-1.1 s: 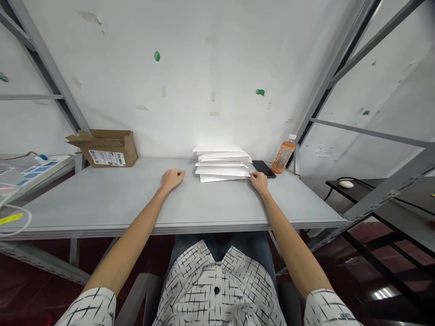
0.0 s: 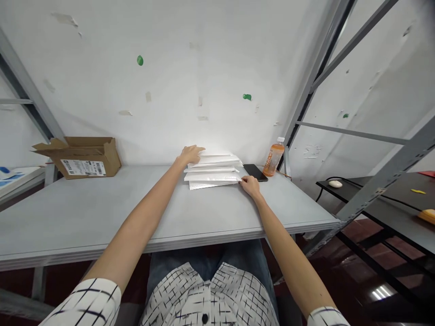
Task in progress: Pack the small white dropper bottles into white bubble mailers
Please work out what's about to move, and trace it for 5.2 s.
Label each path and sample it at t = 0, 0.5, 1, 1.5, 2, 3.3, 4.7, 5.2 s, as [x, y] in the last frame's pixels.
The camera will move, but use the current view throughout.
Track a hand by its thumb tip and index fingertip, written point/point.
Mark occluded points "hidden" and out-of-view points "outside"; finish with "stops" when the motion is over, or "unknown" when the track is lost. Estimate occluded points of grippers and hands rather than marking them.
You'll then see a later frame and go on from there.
white bubble mailer: [207, 152] [200, 142] [160, 186] [170, 191] [170, 190] [167, 184] [164, 173] [165, 178]
left hand: [196, 158]/[205, 149] [194, 144]/[197, 143] [153, 175]/[155, 179] [170, 185]/[169, 185] [159, 198]/[168, 186] [157, 188]/[153, 177] [158, 172]/[152, 161] [154, 177]/[150, 167]
right hand: [241, 180]/[239, 183] [244, 178]/[240, 182] [205, 170]/[206, 178] [195, 191]/[195, 194] [194, 190]/[194, 192] [194, 192]/[195, 192] [192, 193]/[194, 191] [194, 195]/[199, 193]

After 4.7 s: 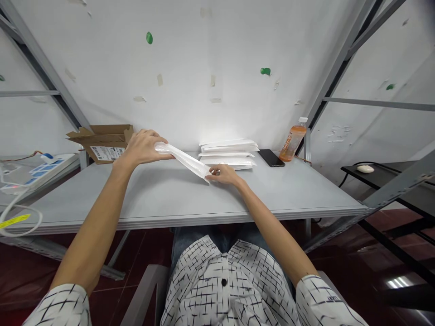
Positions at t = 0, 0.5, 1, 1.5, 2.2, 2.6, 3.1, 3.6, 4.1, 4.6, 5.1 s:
white bubble mailer: [180, 158] [182, 162] [172, 170] [171, 162] [172, 155] stops
small white dropper bottle: hidden hidden [212, 170] [212, 169] [212, 170] [210, 170] [208, 174] [200, 171] [172, 160] [152, 167] [153, 166]
small white dropper bottle: hidden hidden [214, 173] [214, 172] [214, 173] [213, 175] [211, 177] [207, 170] [193, 162] [164, 167] [165, 164]
left hand: [175, 156]/[168, 146] [171, 162]/[167, 152] [164, 176]/[162, 163] [176, 166]/[171, 160] [180, 160]/[175, 152] [210, 177]/[213, 168] [207, 180]/[208, 174] [209, 175]/[207, 175] [172, 158]/[176, 166] [158, 170]/[157, 170] [160, 171]/[160, 169]
right hand: [207, 177]/[209, 175] [209, 179]/[213, 177] [217, 178]/[221, 176] [217, 177]/[220, 175] [216, 177]/[220, 174] [213, 180]/[214, 175] [212, 179]/[213, 181] [211, 170]/[212, 172] [196, 160]/[197, 163] [169, 162]/[168, 163] [163, 162]/[162, 161]

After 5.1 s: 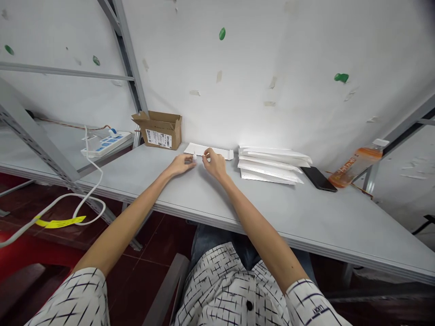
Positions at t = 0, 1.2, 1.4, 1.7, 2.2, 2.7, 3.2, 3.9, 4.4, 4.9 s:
white bubble mailer: [273, 152] [273, 152] [273, 152] [273, 152] [273, 152] [273, 152] [270, 152] [267, 140] [268, 157] [249, 184]
left hand: [198, 164]/[197, 162] [199, 167]/[201, 163] [200, 168]/[200, 161] [200, 157]/[194, 148] [244, 165]/[245, 167] [243, 170]/[242, 173] [250, 173]/[257, 161] [249, 177]/[254, 167] [224, 148]/[228, 151] [250, 185]/[244, 176]
right hand: [204, 157]/[203, 155] [206, 168]/[201, 165] [208, 168]/[204, 165] [226, 163]/[221, 160] [272, 148]/[266, 142] [265, 149]/[262, 141] [262, 150]/[265, 147] [271, 135]/[267, 138] [285, 156]/[276, 156] [250, 185]/[254, 184]

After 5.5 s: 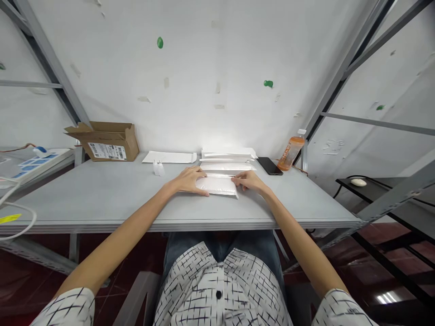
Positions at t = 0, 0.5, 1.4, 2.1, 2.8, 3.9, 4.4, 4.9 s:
white bubble mailer: [211, 185] [216, 184] [216, 173] [212, 175] [208, 174] [212, 174] [211, 172] [209, 169]
left hand: [209, 196]/[207, 179] [214, 194]/[215, 178] [219, 183]/[219, 168] [210, 182]/[214, 171] [212, 176]/[202, 174] [204, 175]/[210, 164] [212, 179]/[209, 163] [210, 175]/[207, 163]
right hand: [230, 179]/[235, 183] [230, 180]/[241, 178] [235, 171]/[239, 176] [235, 177]/[237, 178] [235, 172]/[240, 178] [237, 178]/[241, 182] [239, 181]/[239, 183] [235, 180]/[235, 181]

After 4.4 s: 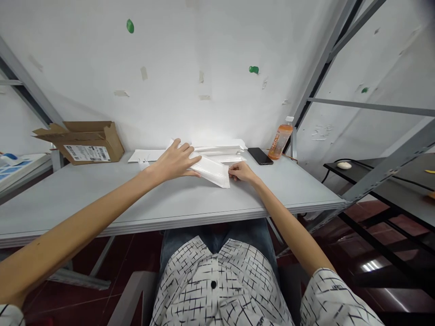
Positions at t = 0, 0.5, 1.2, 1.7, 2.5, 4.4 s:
white bubble mailer: [201, 167] [198, 164] [195, 165] [198, 169] [199, 169] [157, 153]
left hand: [201, 174]/[197, 158] [198, 170]/[195, 158] [194, 171]/[192, 158] [197, 176]/[194, 164] [195, 174]/[192, 163] [127, 128]/[129, 128]
right hand: [229, 173]/[230, 176] [225, 173]/[226, 174] [219, 181]/[220, 174] [224, 179]/[221, 174] [231, 174]/[230, 175] [228, 177]/[228, 177]

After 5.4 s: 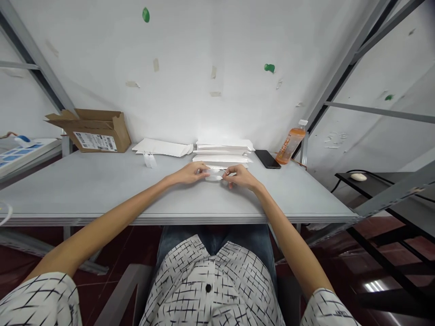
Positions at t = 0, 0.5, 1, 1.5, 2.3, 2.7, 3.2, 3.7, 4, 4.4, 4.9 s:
small white dropper bottle: [147, 159] [147, 159] [147, 159] [147, 159] [146, 159] [139, 159] [140, 160] [138, 160] [138, 160] [136, 160] [134, 159]
small white dropper bottle: [212, 171] [189, 166] [171, 166] [170, 165] [166, 161] [154, 161] stops
small white dropper bottle: [215, 178] [197, 177] [188, 172] [184, 169] [171, 162] [161, 161] stops
left hand: [212, 174]/[212, 176] [190, 170]/[190, 166] [174, 171]/[169, 172] [168, 168]/[161, 170] [156, 167]/[157, 162] [152, 168]/[138, 168] [151, 170]/[142, 169] [150, 168]/[150, 165] [151, 169]/[148, 167] [148, 167]/[148, 162] [148, 164]/[142, 165]
right hand: [224, 179]/[225, 181] [203, 170]/[209, 172] [189, 163]/[190, 166] [180, 172]/[182, 169] [163, 166]/[168, 162] [153, 165]/[157, 163] [152, 166]/[157, 164] stops

